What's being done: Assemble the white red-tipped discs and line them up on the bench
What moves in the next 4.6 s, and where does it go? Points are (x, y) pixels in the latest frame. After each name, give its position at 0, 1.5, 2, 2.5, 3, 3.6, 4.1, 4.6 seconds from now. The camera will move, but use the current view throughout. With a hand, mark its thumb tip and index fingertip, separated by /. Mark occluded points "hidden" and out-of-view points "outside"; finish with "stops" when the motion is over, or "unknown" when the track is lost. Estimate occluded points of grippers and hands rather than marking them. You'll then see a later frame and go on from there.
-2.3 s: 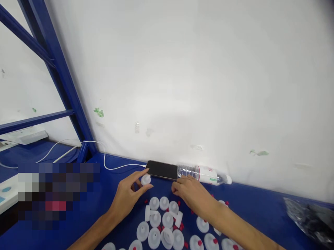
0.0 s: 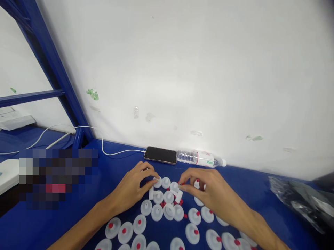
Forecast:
white plastic disc: (178, 197) (178, 197) (178, 197) (180, 191) (172, 198) (171, 194) (169, 191) (155, 183)
left hand: (156, 180)/(159, 181) (147, 175)/(149, 181) (148, 181)/(150, 182) (155, 180)/(159, 177) (162, 196)/(174, 195) (160, 189)/(169, 188) (159, 187)/(166, 186) (145, 182)/(156, 182)
right hand: (182, 186)/(179, 187) (185, 181)/(181, 183) (191, 187)/(185, 180) (181, 195)/(182, 189) (172, 206)/(172, 196) (173, 199)/(171, 192) (173, 192)/(171, 188) (182, 208)/(183, 210)

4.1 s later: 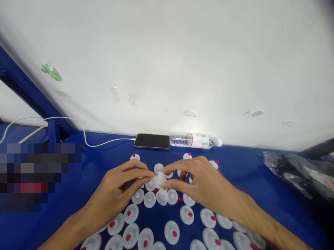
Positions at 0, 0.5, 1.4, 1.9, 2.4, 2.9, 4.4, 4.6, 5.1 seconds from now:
white plastic disc: (159, 180) (146, 171) hidden hidden hidden hidden (149, 173) stops
white plastic disc: (172, 197) (172, 197) (147, 177) (149, 180) (150, 184) (153, 186) (177, 204) stops
white plastic disc: (140, 182) (140, 182) (140, 182) (140, 182) hidden hidden (141, 181) (146, 183) (148, 186)
left hand: (146, 177)/(156, 175) (133, 172)/(147, 170) (146, 183)/(151, 169) (147, 185)/(154, 171) (150, 190)/(157, 173) (153, 197)/(157, 172) (148, 183)/(147, 175) (152, 187)/(152, 175) (153, 192)/(155, 178)
right hand: (162, 183)/(161, 177) (175, 193)/(176, 195) (184, 193)/(181, 200) (196, 195)/(187, 203) (161, 184)/(154, 184) (163, 188)/(159, 189) (175, 177)/(170, 180) (167, 178)/(160, 183) (163, 184)/(158, 189)

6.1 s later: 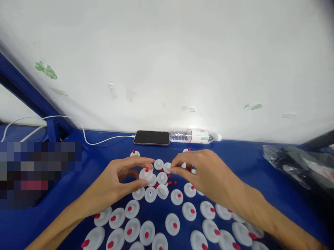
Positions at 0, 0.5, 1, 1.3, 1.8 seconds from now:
white plastic disc: (168, 167) (167, 167) (172, 169) (164, 167) (153, 181)
white plastic disc: (146, 175) (134, 173) (135, 175) (136, 175) hidden
left hand: (150, 180)/(153, 163) (140, 174)/(147, 161) (140, 179)/(148, 161) (146, 177)/(151, 157) (152, 193)/(159, 168)
right hand: (171, 168)/(171, 171) (173, 165)/(169, 164) (178, 163)/(175, 168) (170, 165)/(168, 167) (163, 179)/(160, 180)

